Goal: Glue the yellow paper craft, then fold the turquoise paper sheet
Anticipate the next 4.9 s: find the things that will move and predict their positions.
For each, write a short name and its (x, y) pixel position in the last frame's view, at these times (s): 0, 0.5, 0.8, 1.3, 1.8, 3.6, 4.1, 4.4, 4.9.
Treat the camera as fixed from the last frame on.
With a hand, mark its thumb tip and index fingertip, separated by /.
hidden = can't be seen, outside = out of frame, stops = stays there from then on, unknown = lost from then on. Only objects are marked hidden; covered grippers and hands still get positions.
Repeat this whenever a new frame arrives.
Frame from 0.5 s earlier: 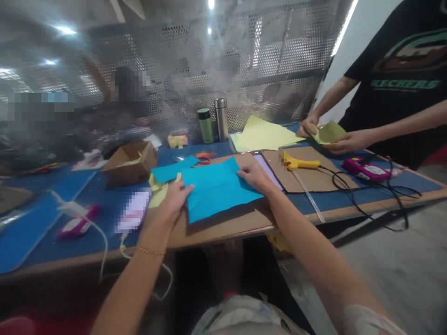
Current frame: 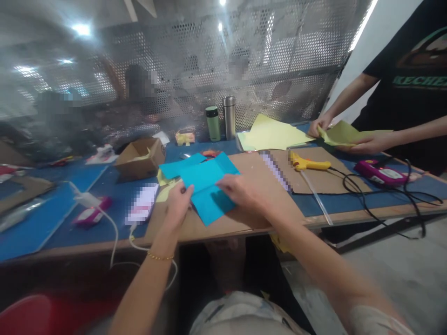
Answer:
right hand: (222, 185)/(217, 188) (228, 188)/(226, 192) (236, 184)/(235, 190) (233, 179)/(230, 183) (223, 177)/(220, 178) (224, 179)/(221, 181) stops

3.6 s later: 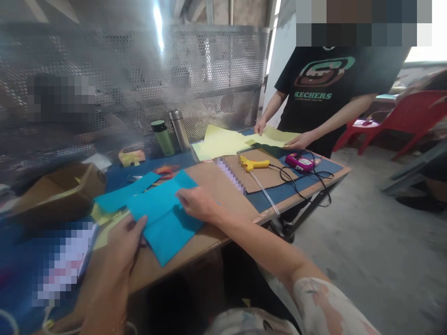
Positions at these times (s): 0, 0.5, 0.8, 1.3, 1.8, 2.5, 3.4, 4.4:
left hand: (148, 216)/(141, 225) (148, 217)/(139, 229) (147, 217)/(136, 232) (148, 217)/(138, 231) (148, 217)/(137, 232) (147, 216)/(137, 231) (148, 218)/(138, 231) (143, 221)/(136, 235)
right hand: (183, 200)/(180, 202) (182, 200)/(180, 204) (182, 201)/(180, 203) (183, 201)/(180, 204) (182, 200)/(181, 205) (183, 200)/(181, 204) (182, 201)/(181, 204) (167, 222)/(159, 224)

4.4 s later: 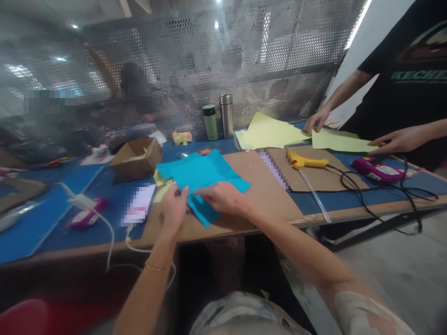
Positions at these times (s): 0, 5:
turquoise paper sheet: (204, 181) (169, 183)
right hand: (207, 194)/(199, 194) (195, 153)/(198, 163)

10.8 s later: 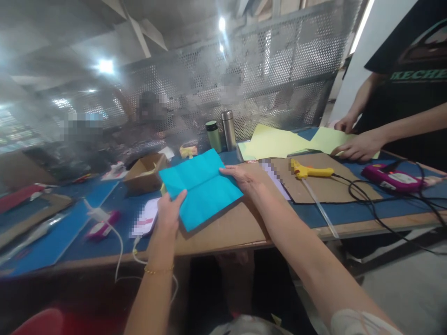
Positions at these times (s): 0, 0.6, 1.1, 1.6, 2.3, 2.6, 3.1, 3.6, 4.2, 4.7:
turquoise paper sheet: (200, 187) (202, 191) (203, 191) (203, 191) (213, 185) (211, 186) (206, 203) (216, 204) (218, 210) (221, 211)
right hand: (216, 171)/(215, 171) (215, 174)/(218, 174) (213, 174)/(218, 176) (211, 171)/(210, 173) (191, 188)/(193, 188) (193, 187)/(193, 186) (209, 170)/(205, 171) (235, 181)/(236, 180) (214, 213)/(205, 214) (214, 214)/(205, 212)

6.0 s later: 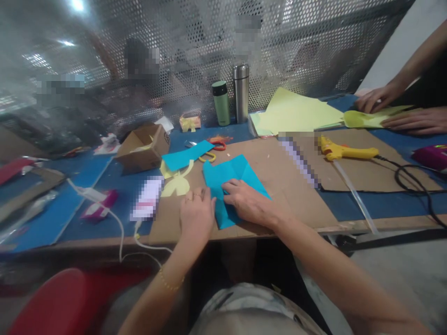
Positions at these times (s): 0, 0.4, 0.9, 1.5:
left hand: (211, 199)/(208, 191) (209, 201)/(210, 198) (210, 197)/(215, 190) (215, 193)/(216, 180)
right hand: (227, 201)/(226, 209) (234, 190)/(226, 198) (226, 194)/(220, 200) (227, 195)/(226, 203)

